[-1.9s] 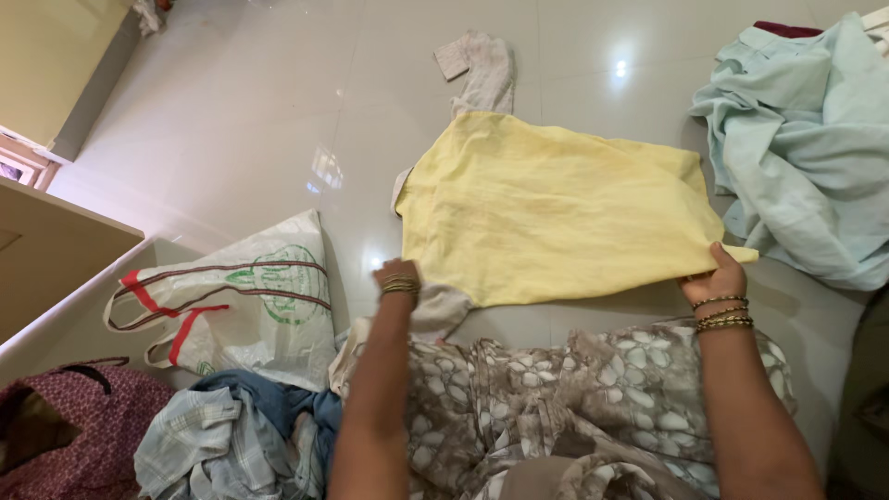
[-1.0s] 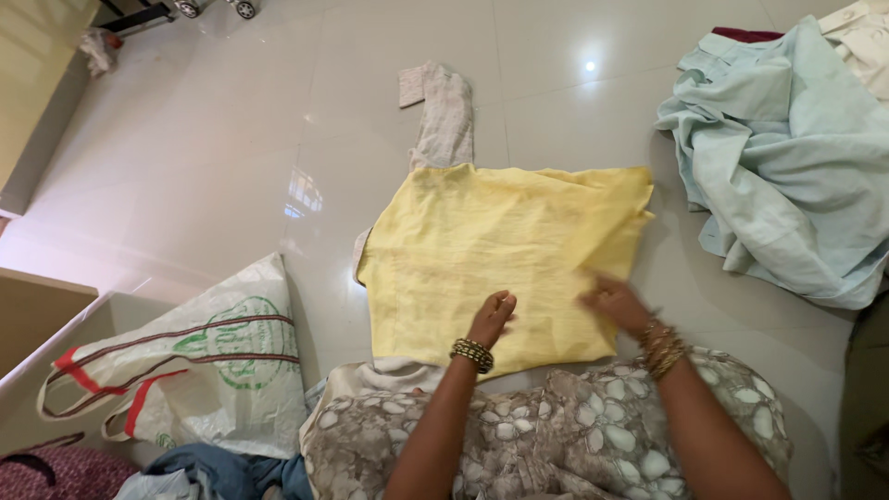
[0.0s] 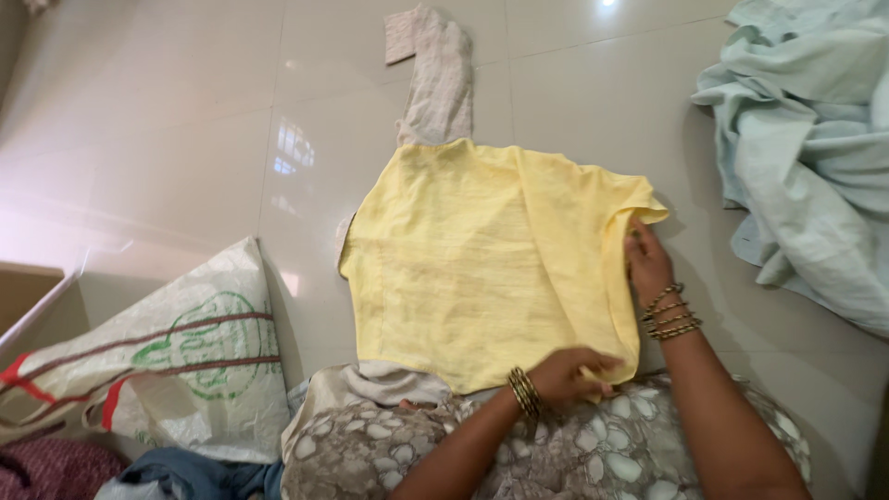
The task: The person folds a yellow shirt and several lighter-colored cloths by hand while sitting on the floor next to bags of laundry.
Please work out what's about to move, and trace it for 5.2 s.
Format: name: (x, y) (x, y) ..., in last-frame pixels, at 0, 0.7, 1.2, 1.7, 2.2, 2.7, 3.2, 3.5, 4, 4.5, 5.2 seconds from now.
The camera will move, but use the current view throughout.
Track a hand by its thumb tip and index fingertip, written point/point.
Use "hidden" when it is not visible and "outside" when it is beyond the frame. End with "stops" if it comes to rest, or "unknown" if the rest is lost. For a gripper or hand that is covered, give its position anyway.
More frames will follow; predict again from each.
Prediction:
yellow shirt with beige sleeves: (483, 261) (480, 264) (486, 272) (495, 271) (494, 271) (490, 284) (490, 286) (489, 284) (489, 278) (497, 266) (504, 258)
left hand: (606, 388)/(617, 361) (341, 278)/(322, 281) (323, 276)/(292, 278) (477, 185)/(493, 169) (447, 198)/(446, 203) (414, 258)/(419, 251) (415, 258)/(420, 248) (415, 258)/(424, 247) (408, 242)/(411, 238) (398, 180)/(399, 174) (368, 168)/(372, 159)
right hand: (626, 240)/(633, 219) (642, 232)/(647, 224) (699, 226)/(710, 227) (685, 238)/(707, 226) (671, 213)/(684, 194) (665, 268)/(664, 269) (666, 250)/(664, 250) (648, 243)/(645, 228) (668, 215)/(679, 231) (662, 219)/(688, 179) (701, 230)/(705, 222)

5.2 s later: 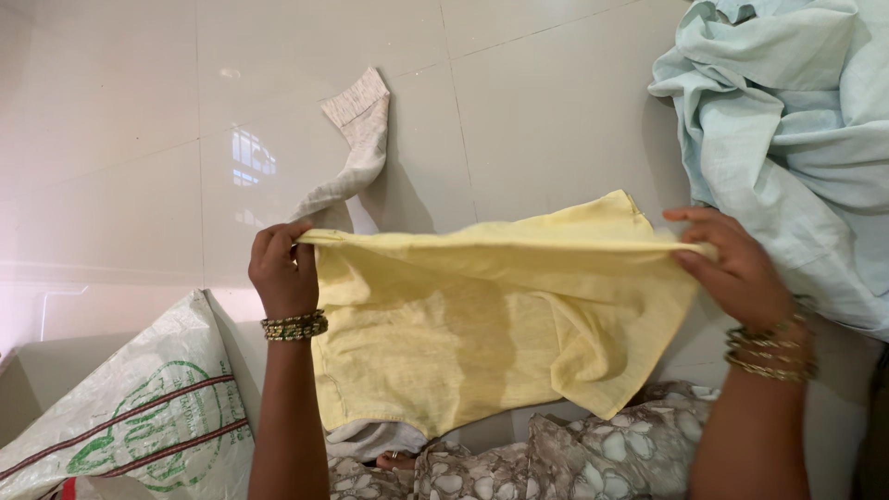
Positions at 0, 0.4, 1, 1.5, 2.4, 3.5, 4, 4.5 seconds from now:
yellow shirt with beige sleeves: (472, 306) (483, 349) (488, 264) (459, 220) (473, 232) (487, 229) (478, 225) (490, 235)
left hand: (303, 236)/(305, 225) (317, 282)/(316, 268) (342, 145)/(339, 137) (515, 279)/(500, 246) (646, 350)/(655, 346) (595, 385)/(604, 343) (398, 368)/(389, 349) (378, 356)/(374, 348)
right hand: (682, 258)/(686, 248) (833, 450)/(799, 432) (677, 201)/(674, 181) (641, 228)/(647, 199) (672, 231)/(675, 231) (680, 175)/(694, 164) (661, 309)/(683, 304) (752, 275)/(732, 261)

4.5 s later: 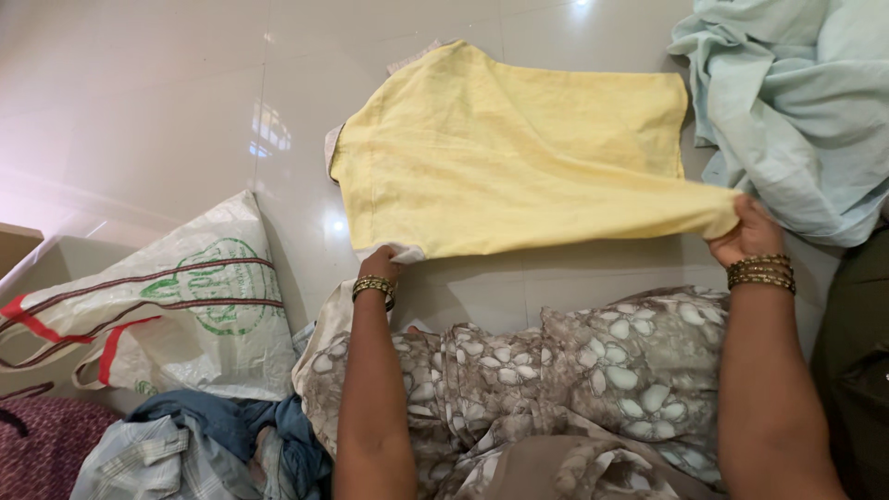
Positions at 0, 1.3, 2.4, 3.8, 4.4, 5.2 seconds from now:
yellow shirt with beige sleeves: (514, 160) (552, 140) outside (505, 199) (505, 199) (511, 190)
left hand: (397, 262)/(393, 256) (266, 123)/(269, 119) (300, 50)/(320, 40) (515, 308)/(509, 279) (410, 273)/(393, 261) (526, 305)/(527, 296)

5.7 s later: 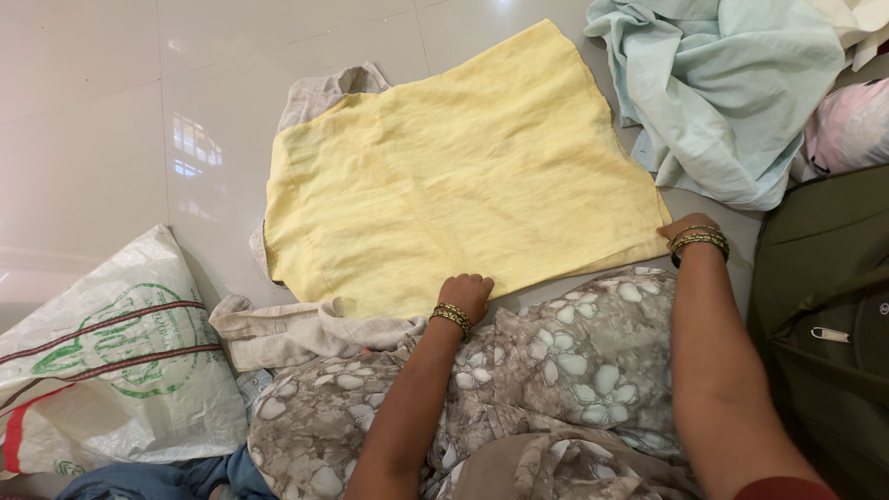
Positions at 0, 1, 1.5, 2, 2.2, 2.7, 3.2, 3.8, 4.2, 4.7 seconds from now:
left hand: (483, 299)/(484, 291) (467, 289)/(456, 286) (511, 251)/(498, 224) (485, 232)/(462, 207) (508, 232)/(495, 200) stops
right hand: (657, 231)/(672, 243) (561, 241)/(560, 238) (514, 242)/(509, 215) (576, 179)/(590, 159) (534, 190)/(537, 166) (606, 145)/(623, 134) (600, 147)/(602, 140) (598, 143)/(601, 138) (590, 159)/(604, 156) (593, 166)/(597, 152)

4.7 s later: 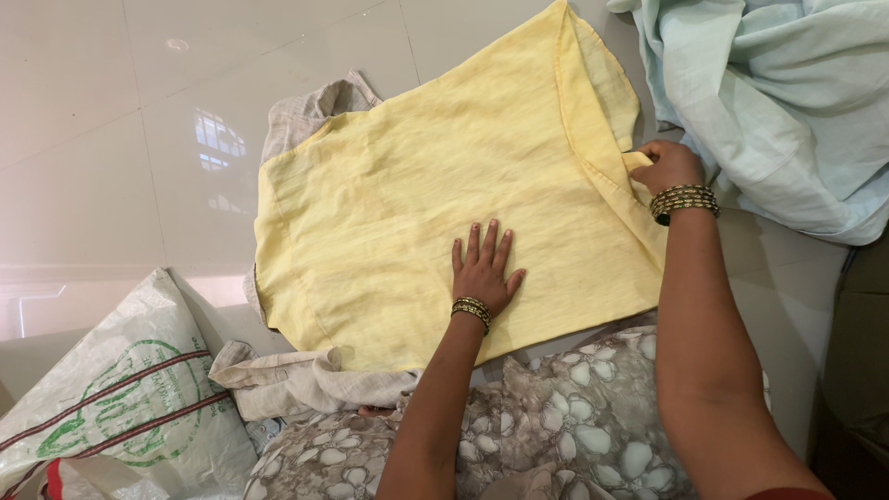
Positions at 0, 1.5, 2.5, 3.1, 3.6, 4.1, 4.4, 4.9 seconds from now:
left hand: (524, 269)/(509, 231) (523, 271)/(508, 232) (523, 272)/(508, 233) (523, 272)/(508, 233) (514, 260)/(491, 224) (532, 257)/(514, 222) (525, 267)/(496, 229) (570, 289)/(551, 248)
right hand: (630, 174)/(636, 155) (625, 139)/(636, 133) (636, 128)/(644, 118) (648, 135)/(659, 124) (539, 206)/(553, 170) (543, 223)/(552, 186) (571, 208)/(594, 171) (578, 249)/(588, 205)

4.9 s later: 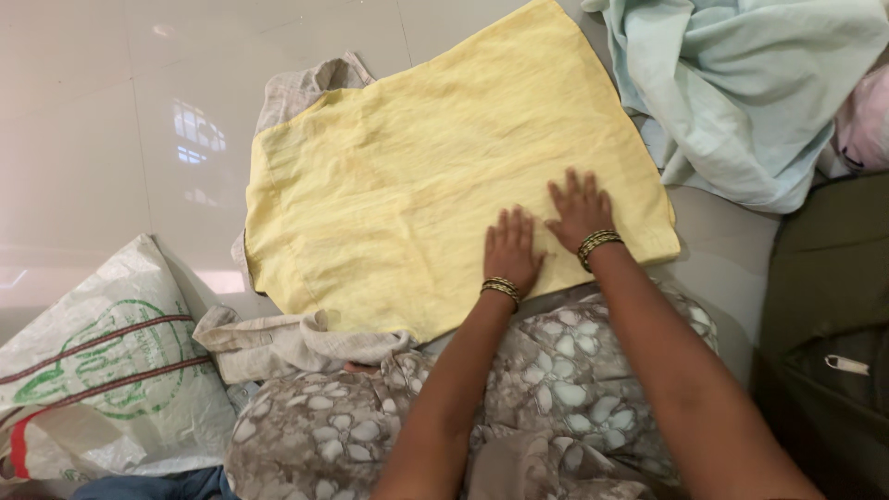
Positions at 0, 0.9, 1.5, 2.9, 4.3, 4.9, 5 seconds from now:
left hand: (543, 252)/(525, 215) (541, 298)/(539, 262) (430, 287)/(408, 260) (364, 248)/(333, 222) (368, 299)/(340, 273) (378, 311)/(379, 308) (374, 323)/(374, 319)
right hand: (550, 219)/(559, 179) (594, 263)/(608, 243) (440, 276)/(435, 255) (369, 255)/(361, 231) (379, 293)/(372, 264) (386, 308)/(383, 302) (393, 319)/(390, 312)

